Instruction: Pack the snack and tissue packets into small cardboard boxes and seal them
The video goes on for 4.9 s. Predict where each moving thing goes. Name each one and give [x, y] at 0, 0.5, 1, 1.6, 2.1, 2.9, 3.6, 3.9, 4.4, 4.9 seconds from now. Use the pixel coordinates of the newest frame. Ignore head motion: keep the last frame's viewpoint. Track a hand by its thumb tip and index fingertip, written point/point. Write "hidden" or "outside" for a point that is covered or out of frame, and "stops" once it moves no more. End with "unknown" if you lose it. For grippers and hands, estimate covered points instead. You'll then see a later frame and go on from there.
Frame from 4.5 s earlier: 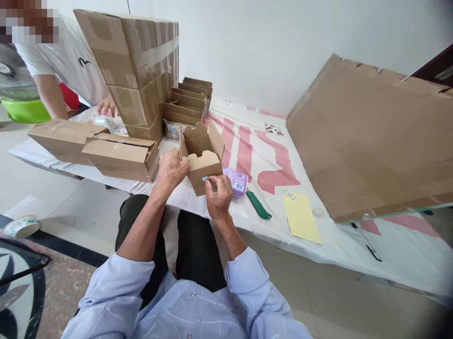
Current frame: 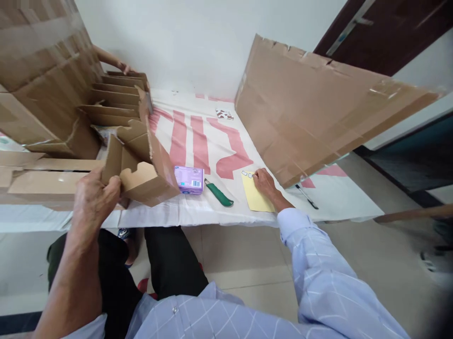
small brown cardboard box: [140, 168] [149, 173] [133, 156] [117, 138] [107, 111] stops
small brown cardboard box: [53, 186] [53, 186] [53, 186] [53, 186] [69, 173] [79, 179] [73, 200] [92, 218] [84, 228] [72, 235]
purple tissue packet: [189, 180] [189, 180] [184, 177] [155, 169] [143, 162] [122, 140] [118, 137] stops
green utility knife: [219, 194] [219, 194] [219, 194] hidden hidden hidden hidden hidden hidden [212, 183]
left hand: [116, 181]/[114, 182] [112, 173]/[121, 166] unknown
right hand: [255, 175]/[253, 177] [210, 173]/[211, 164] [190, 189]/[184, 166] [163, 180]/[155, 161] [151, 171]/[141, 154] [128, 146]/[124, 136] [153, 161]/[153, 162] [159, 168]/[161, 164] [167, 185]/[164, 181] [215, 189]/[217, 188]

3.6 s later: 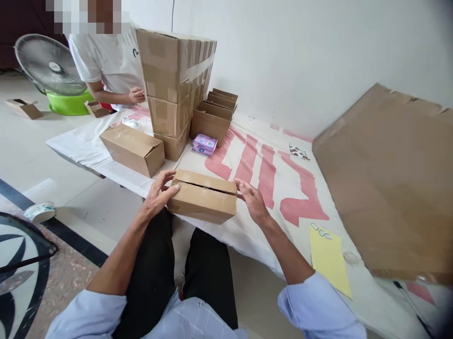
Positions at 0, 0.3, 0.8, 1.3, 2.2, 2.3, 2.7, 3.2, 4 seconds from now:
small brown cardboard box: [203, 197] [217, 219] [217, 226] [216, 229] [207, 223] [206, 223] [218, 224] [221, 225] [218, 227]
green utility knife: hidden hidden hidden [274, 222] [240, 198] [284, 194] [266, 219] [276, 229] [276, 229]
left hand: [180, 185]/[177, 174] [192, 206]/[185, 193] [192, 211]/[190, 198] [193, 213]/[189, 201] [192, 212]/[190, 201] stops
right hand: [240, 181]/[231, 179] [243, 190]/[238, 184] [246, 209]/[243, 203] [275, 230]/[276, 230] [243, 196]/[251, 199] [266, 194]/[272, 197] [267, 214]/[265, 213] [221, 205]/[223, 206] [224, 198]/[222, 196]

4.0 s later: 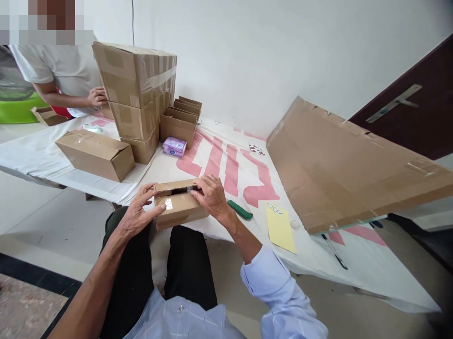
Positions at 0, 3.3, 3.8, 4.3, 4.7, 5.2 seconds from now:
small brown cardboard box: [180, 203] hidden hidden [189, 197] stops
right hand: [192, 188]/[190, 187] [298, 228]/[293, 229] [292, 229]/[289, 228] [293, 221]/[290, 224] [301, 219]/[295, 221] [214, 193]/[211, 182]

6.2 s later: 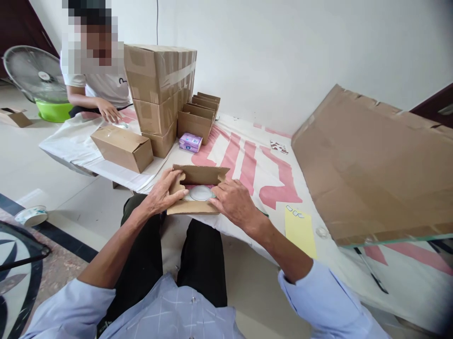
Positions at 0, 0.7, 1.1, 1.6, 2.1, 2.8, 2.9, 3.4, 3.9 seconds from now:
small brown cardboard box: [198, 190] [193, 191] [198, 185] [206, 181] stops
pink and teal wet wipes pack: [200, 193] [195, 192] [213, 168] [229, 194] [207, 208] [203, 239] [197, 231] [201, 211] [196, 214]
left hand: [186, 190]/[184, 173] [179, 210]/[178, 171] [181, 194]/[183, 158] [188, 189]/[184, 158] [200, 219]/[198, 175] [189, 244]/[189, 205] [183, 231]/[180, 198] [185, 213]/[188, 192] [186, 214]/[187, 204]
right hand: [210, 197]/[212, 198] [201, 196]/[198, 190] [222, 173]/[214, 159] [240, 197]/[226, 176] [212, 209]/[207, 188] [209, 231]/[210, 197] [219, 234]/[219, 193] [219, 209]/[212, 193] [211, 207]/[206, 201]

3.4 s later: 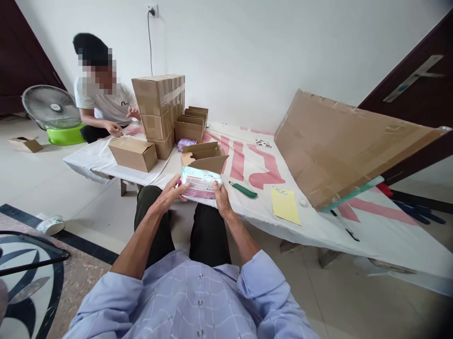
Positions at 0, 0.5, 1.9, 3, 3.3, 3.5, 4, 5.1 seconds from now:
small brown cardboard box: [203, 158] [203, 158] [203, 158] [203, 160] [190, 147] [187, 144] [191, 133] [191, 133]
pink and teal wet wipes pack: [201, 184] [198, 193] [204, 168] [162, 150] [178, 163] [183, 161] [185, 162] [189, 148]
left hand: [190, 183]/[190, 175] [191, 192]/[190, 189] [191, 163]/[194, 161] [160, 157]/[148, 143] [173, 168]/[171, 154] [179, 165]/[179, 154] [181, 168]/[186, 160] [195, 149]/[192, 146]
right hand: [214, 180]/[209, 175] [209, 187]/[205, 187] [223, 165]/[218, 158] [214, 158]/[214, 159] [199, 144]/[197, 147] [196, 144]/[192, 142] [208, 183]/[206, 182] [206, 186]/[205, 186]

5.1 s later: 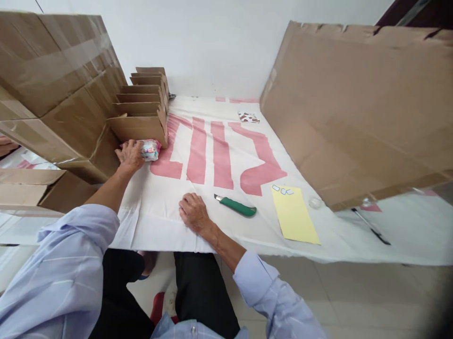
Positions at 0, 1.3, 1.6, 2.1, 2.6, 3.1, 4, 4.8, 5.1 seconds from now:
small brown cardboard box: [39, 191] [39, 191] [39, 191] [39, 191] [39, 191] [39, 191] [39, 191] [116, 192] [143, 201]
green utility knife: [236, 206] [226, 199] stops
left hand: [152, 153]/[147, 147] [168, 257]/[170, 239] [178, 267]/[182, 249] [180, 270]/[184, 254] [176, 281]/[181, 264] [155, 281]/[157, 266] outside [86, 207]/[71, 174] [114, 233]/[103, 193]
right hand: [180, 208]/[179, 208] [228, 201]/[226, 195] [227, 201]/[228, 193] [228, 202]/[229, 194] [228, 203]/[228, 195] [228, 203]/[228, 196] [230, 203]/[230, 196] stops

